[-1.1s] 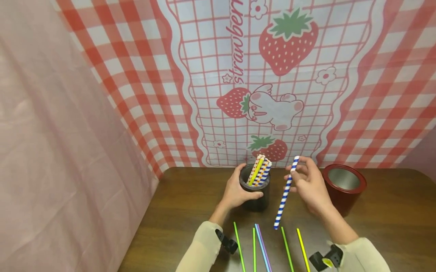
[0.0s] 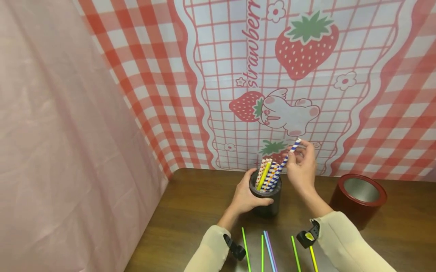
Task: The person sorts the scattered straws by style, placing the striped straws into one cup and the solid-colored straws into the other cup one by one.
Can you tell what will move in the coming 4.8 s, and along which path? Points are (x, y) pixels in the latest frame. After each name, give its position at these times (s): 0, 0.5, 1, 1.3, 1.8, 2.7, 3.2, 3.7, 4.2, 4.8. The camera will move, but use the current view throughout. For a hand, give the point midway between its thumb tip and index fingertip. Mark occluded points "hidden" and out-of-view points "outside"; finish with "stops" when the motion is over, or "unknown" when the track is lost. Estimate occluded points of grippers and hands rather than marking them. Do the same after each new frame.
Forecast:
blue-and-white striped straw: (283, 164) (276, 178) stops
green straw: (247, 249) (247, 249) (247, 249) (247, 249) (247, 249) (247, 249) (247, 249) (248, 258) (241, 256) (242, 247)
left hand: (268, 184) (268, 183) (268, 184) (268, 184) (267, 182) (250, 204) (247, 226) (248, 236) (249, 236) (244, 224)
right hand: (297, 146) (287, 152) (298, 153) (321, 156) (365, 173) (361, 187) stops

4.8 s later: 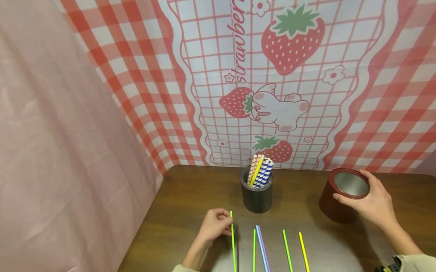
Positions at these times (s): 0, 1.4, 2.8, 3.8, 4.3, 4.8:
green straw: (233, 242) (306, 171) (338, 178) (337, 184) stops
left hand: (236, 220) (287, 162) (336, 167) (321, 180) (307, 206) (276, 225)

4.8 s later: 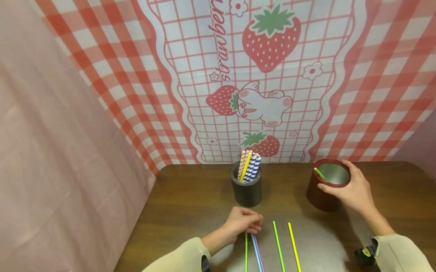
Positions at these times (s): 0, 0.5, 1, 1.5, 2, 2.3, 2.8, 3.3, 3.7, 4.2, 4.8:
green straw: (246, 252) (246, 249) (241, 248) (242, 246) (259, 238) (274, 231) (294, 191) (299, 174) (303, 167) (312, 169) (319, 173)
left hand: (265, 217) (251, 230) (251, 234) (249, 230) (262, 214) (269, 199) (278, 169) (283, 158) (289, 155) (303, 160) (314, 166)

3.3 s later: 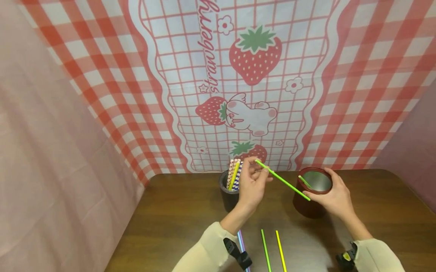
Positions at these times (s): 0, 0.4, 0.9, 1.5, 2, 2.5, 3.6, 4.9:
green straw: (283, 180) (287, 173) (296, 176) (303, 180) stops
light blue straw: (241, 243) (241, 243) (241, 243) (241, 243) (241, 243) (241, 243) (242, 252) (229, 252)
left hand: (269, 165) (274, 162) (287, 166) (298, 173) (296, 182) (283, 204) (242, 234) (238, 235)

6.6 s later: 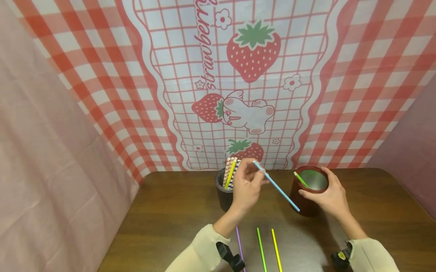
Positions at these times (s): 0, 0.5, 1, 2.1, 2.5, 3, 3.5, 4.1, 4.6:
light blue straw: (277, 186) (285, 172) (293, 174) (302, 180) stops
left hand: (265, 169) (275, 162) (289, 166) (295, 180) (282, 195) (248, 223) (240, 229) (244, 230) (243, 233)

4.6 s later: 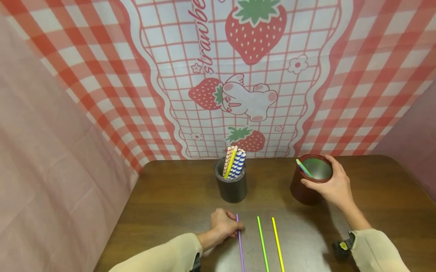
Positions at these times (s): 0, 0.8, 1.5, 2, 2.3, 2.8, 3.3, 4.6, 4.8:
purple straw: (240, 243) (241, 242) (276, 195) (290, 157) (300, 149) (303, 161) (305, 170) stops
left hand: (244, 224) (247, 219) (271, 166) (281, 136) (293, 133) (298, 149) (297, 160) (268, 212) (264, 218)

